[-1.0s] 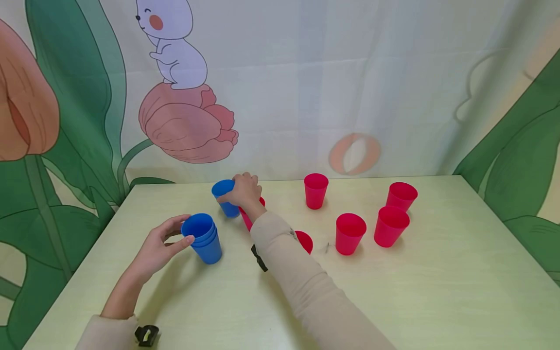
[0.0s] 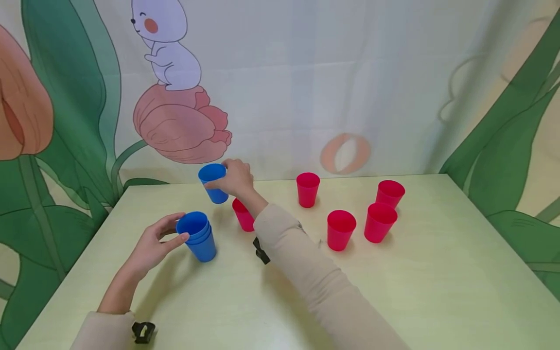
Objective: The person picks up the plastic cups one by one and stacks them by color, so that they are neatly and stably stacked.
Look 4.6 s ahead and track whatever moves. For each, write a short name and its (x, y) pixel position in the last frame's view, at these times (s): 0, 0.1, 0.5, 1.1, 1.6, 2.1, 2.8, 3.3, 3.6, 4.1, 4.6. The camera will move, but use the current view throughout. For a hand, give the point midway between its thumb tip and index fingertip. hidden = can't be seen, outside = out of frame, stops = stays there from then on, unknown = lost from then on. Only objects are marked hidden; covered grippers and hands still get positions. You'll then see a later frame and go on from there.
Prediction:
blue plastic cup: (214, 183) (214, 182) (215, 177) (221, 181) (222, 188) (218, 197) (194, 199) (189, 205) (191, 209) (191, 215) (192, 222)
right hand: (220, 174) (220, 173) (221, 169) (227, 173) (230, 180) (225, 187) (202, 190) (197, 196) (198, 200) (197, 207) (199, 214)

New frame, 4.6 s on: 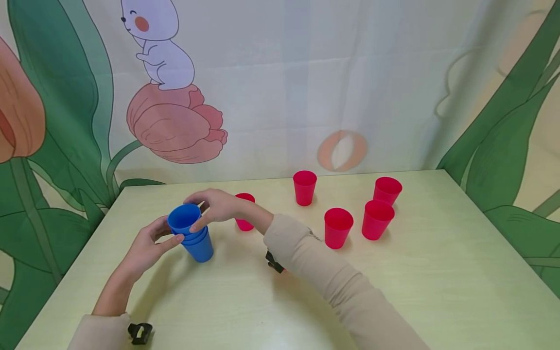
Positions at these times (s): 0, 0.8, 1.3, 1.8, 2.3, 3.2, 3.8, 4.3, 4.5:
left hand: (189, 220) (189, 219) (187, 214) (217, 217) (246, 224) (279, 233) stops
right hand: (195, 214) (211, 200) (253, 197) (295, 200) (323, 209) (374, 214) (393, 186) (384, 184) (382, 185)

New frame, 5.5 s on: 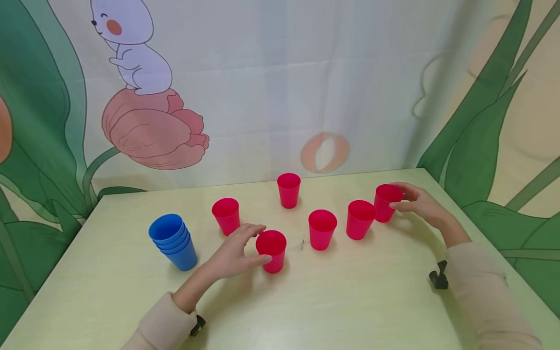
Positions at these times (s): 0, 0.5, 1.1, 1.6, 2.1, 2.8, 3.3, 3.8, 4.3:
red plastic cup: (272, 251) (272, 251) (273, 248) (276, 228) (284, 210) (305, 192) (328, 184) (350, 176) (367, 166)
left hand: (270, 237) (271, 240) (274, 236) (276, 218) (283, 200) (301, 184) (324, 177) (345, 167) (360, 158)

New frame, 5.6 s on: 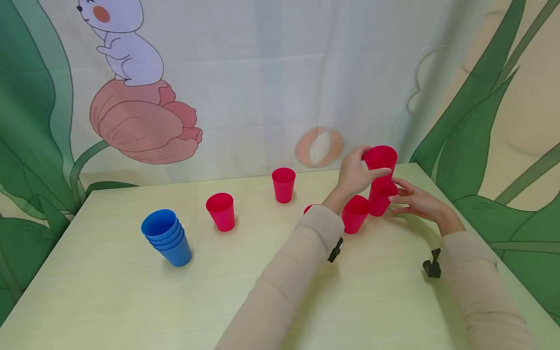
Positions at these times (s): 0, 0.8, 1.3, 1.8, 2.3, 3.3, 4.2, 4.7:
red plastic cup: (381, 166) (382, 178) (386, 185) stops
left hand: (372, 159) (375, 171) (373, 174) (372, 173) (372, 178) (360, 194) (355, 199) (354, 201)

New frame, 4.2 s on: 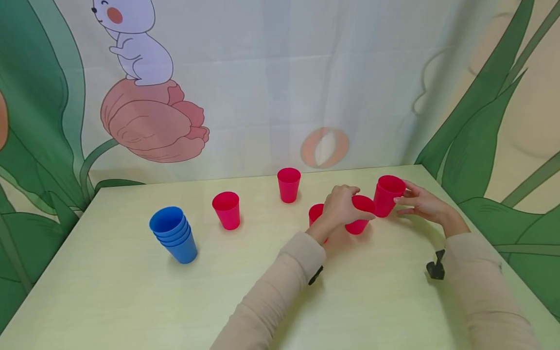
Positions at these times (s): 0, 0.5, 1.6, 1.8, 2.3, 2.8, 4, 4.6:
red plastic cup: (359, 215) (359, 215) (371, 194) (375, 188) (381, 178) (387, 173) (390, 176) (392, 182)
left hand: (360, 200) (359, 202) (369, 183) (371, 177) (377, 170) (381, 165) (383, 169) (382, 173)

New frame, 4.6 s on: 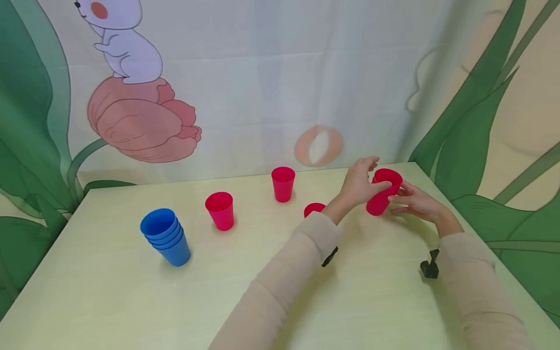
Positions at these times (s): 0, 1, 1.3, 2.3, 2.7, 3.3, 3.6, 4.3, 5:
red plastic cup: (378, 203) (379, 206) (379, 201) (378, 203) (378, 204) (377, 205) (376, 209) (377, 216) (377, 216)
red plastic cup: (386, 181) (388, 181) (388, 181) (387, 181) (387, 180) (387, 182) (385, 185) (386, 193) (386, 193)
left hand: (376, 171) (381, 185) (378, 192) (353, 218) (336, 227) (315, 213) stops
right hand: (378, 187) (377, 186) (377, 187) (378, 187) (377, 186) (378, 188) (376, 193) (377, 200) (382, 190)

